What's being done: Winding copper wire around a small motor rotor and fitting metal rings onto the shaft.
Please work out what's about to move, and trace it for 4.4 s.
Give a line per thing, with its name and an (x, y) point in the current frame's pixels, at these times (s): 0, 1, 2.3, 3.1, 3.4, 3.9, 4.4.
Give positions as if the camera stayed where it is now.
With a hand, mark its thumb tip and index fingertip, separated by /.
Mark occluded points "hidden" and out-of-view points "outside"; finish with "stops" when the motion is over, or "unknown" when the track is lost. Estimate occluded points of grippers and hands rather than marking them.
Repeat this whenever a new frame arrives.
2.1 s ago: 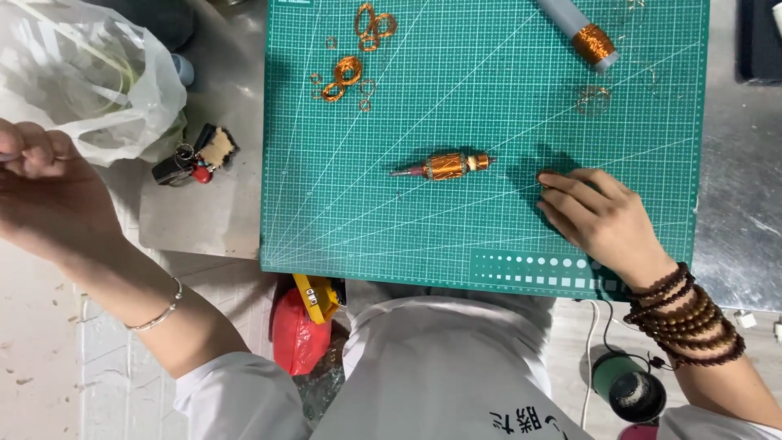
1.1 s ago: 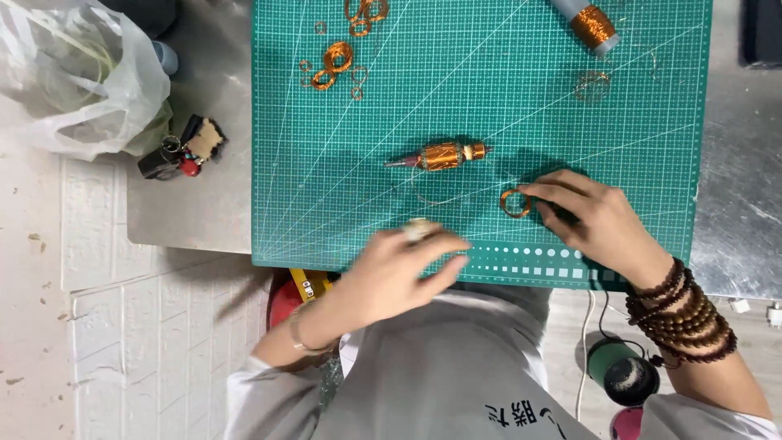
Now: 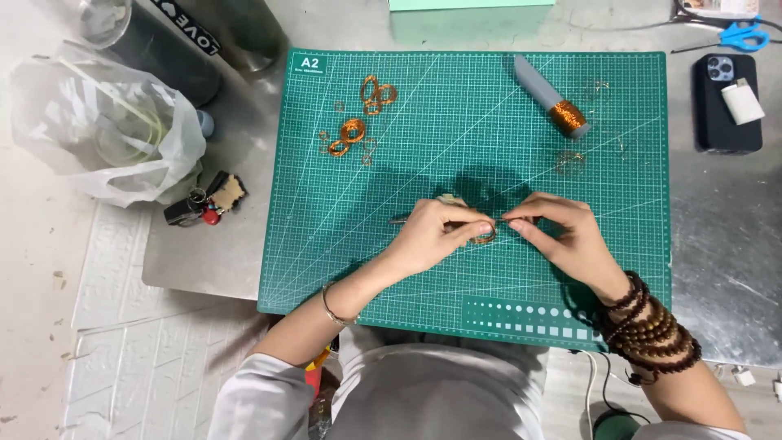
small copper wire coil: (483, 231) (493, 233) (488, 232) (483, 201) (504, 203) (521, 186) (513, 174)
left hand: (487, 228)/(495, 221) (489, 237)/(502, 214) (479, 231)/(488, 231) (479, 218)/(490, 215) (488, 218)/(502, 217) (514, 209)/(522, 197) (502, 196)/(511, 186)
right hand: (509, 224)/(501, 220) (518, 215)/(513, 213) (517, 214)/(509, 217) (528, 209)/(511, 213) (523, 212)/(504, 209) (527, 208)/(512, 211) (515, 218)/(508, 217)

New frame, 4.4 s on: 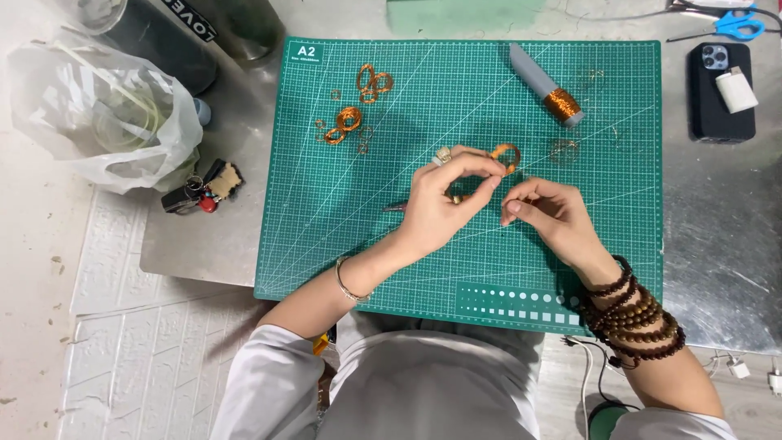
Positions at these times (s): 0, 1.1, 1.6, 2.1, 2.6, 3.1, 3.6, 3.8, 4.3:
small copper wire coil: (505, 159) (536, 168) (539, 171) (538, 181) (585, 180) (632, 163) (664, 161) (654, 156) (637, 146)
left hand: (494, 180)/(502, 171) (517, 184)/(525, 153) (516, 182)/(526, 168) (503, 178)/(518, 165) (522, 194)/(524, 186) (510, 189)/(516, 182) (495, 186)/(498, 187) (441, 201)/(449, 171) (382, 214)/(380, 217)
right hand: (508, 205)/(501, 204) (534, 169)/(530, 165) (538, 166)/(530, 164) (536, 174)/(526, 174) (578, 174)/(560, 175) (613, 156)/(610, 165) (646, 151)/(642, 161) (641, 141)/(636, 155) (621, 139)/(622, 150)

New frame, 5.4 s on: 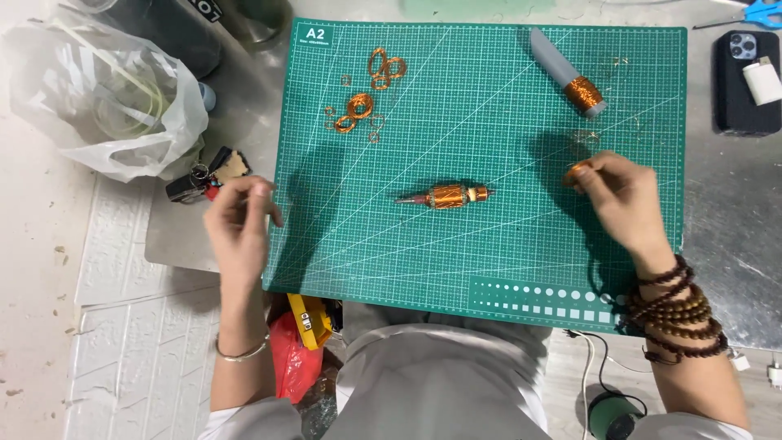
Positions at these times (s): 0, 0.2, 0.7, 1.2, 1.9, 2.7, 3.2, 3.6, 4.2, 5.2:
small copper wire coil: (578, 172) (550, 180) (523, 180) (550, 174) (516, 204) (509, 173) stops
left hand: (265, 188)/(273, 196) (214, 181)/(224, 189) (141, 172)/(161, 188) (105, 171)/(130, 189) (149, 173)/(167, 183) (234, 182)/(246, 196) (535, 294)/(547, 279) (421, 177)/(432, 146) (452, 205)/(461, 184) (451, 209)/(461, 191)
right hand: (576, 171)/(568, 179) (548, 176)/(542, 180) (519, 176)/(531, 193) (552, 175)/(555, 182) (513, 203)/(506, 190) (551, 181)/(568, 159) (443, 233)/(424, 216) (518, 171)/(497, 176) (626, 124)/(610, 134) (713, 105)/(689, 118)

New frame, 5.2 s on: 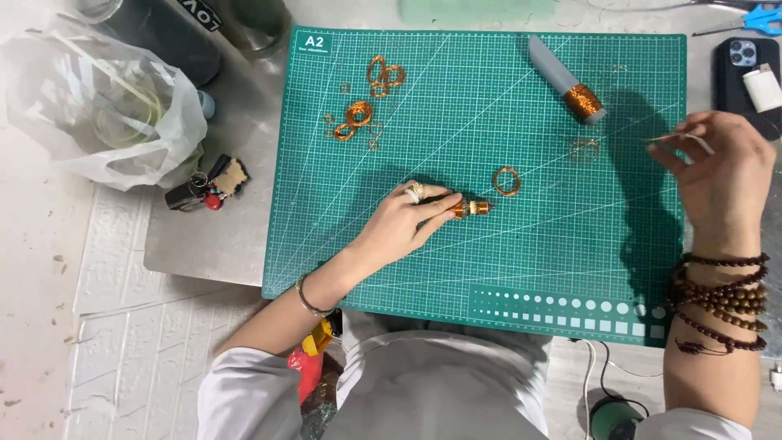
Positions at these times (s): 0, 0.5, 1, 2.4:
right hand: (713, 114)/(689, 126) (613, 194)/(606, 176) (781, 180)/(721, 192) (499, 213)/(503, 216)

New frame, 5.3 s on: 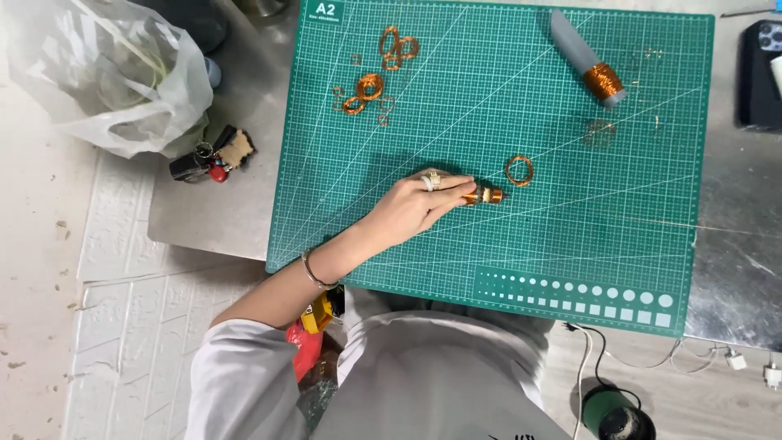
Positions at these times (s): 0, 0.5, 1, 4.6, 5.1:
left hand: (458, 203)/(471, 189) (458, 204)/(473, 191) (460, 203)/(471, 190) (469, 202)/(477, 192) (607, 298)/(629, 245)

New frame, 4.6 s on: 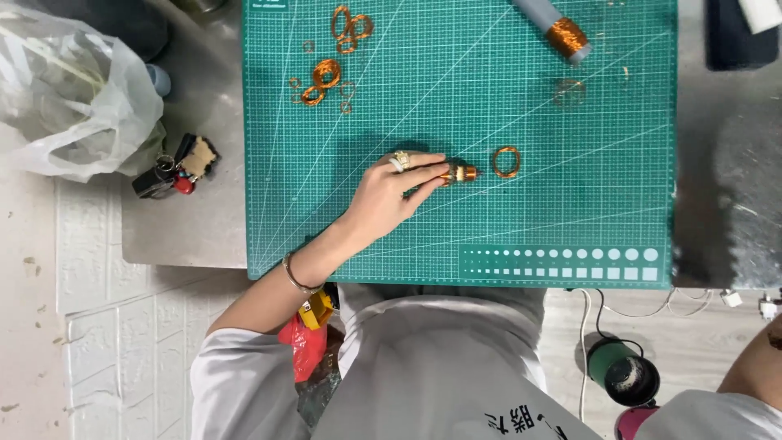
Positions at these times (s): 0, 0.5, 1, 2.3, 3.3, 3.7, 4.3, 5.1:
left hand: (442, 181)/(449, 170) (586, 263)/(603, 206) (531, 280)/(536, 245) (486, 291)/(487, 268) (424, 184)/(421, 158) (417, 183)/(425, 174) (416, 187)/(425, 180) (419, 191)/(419, 172)

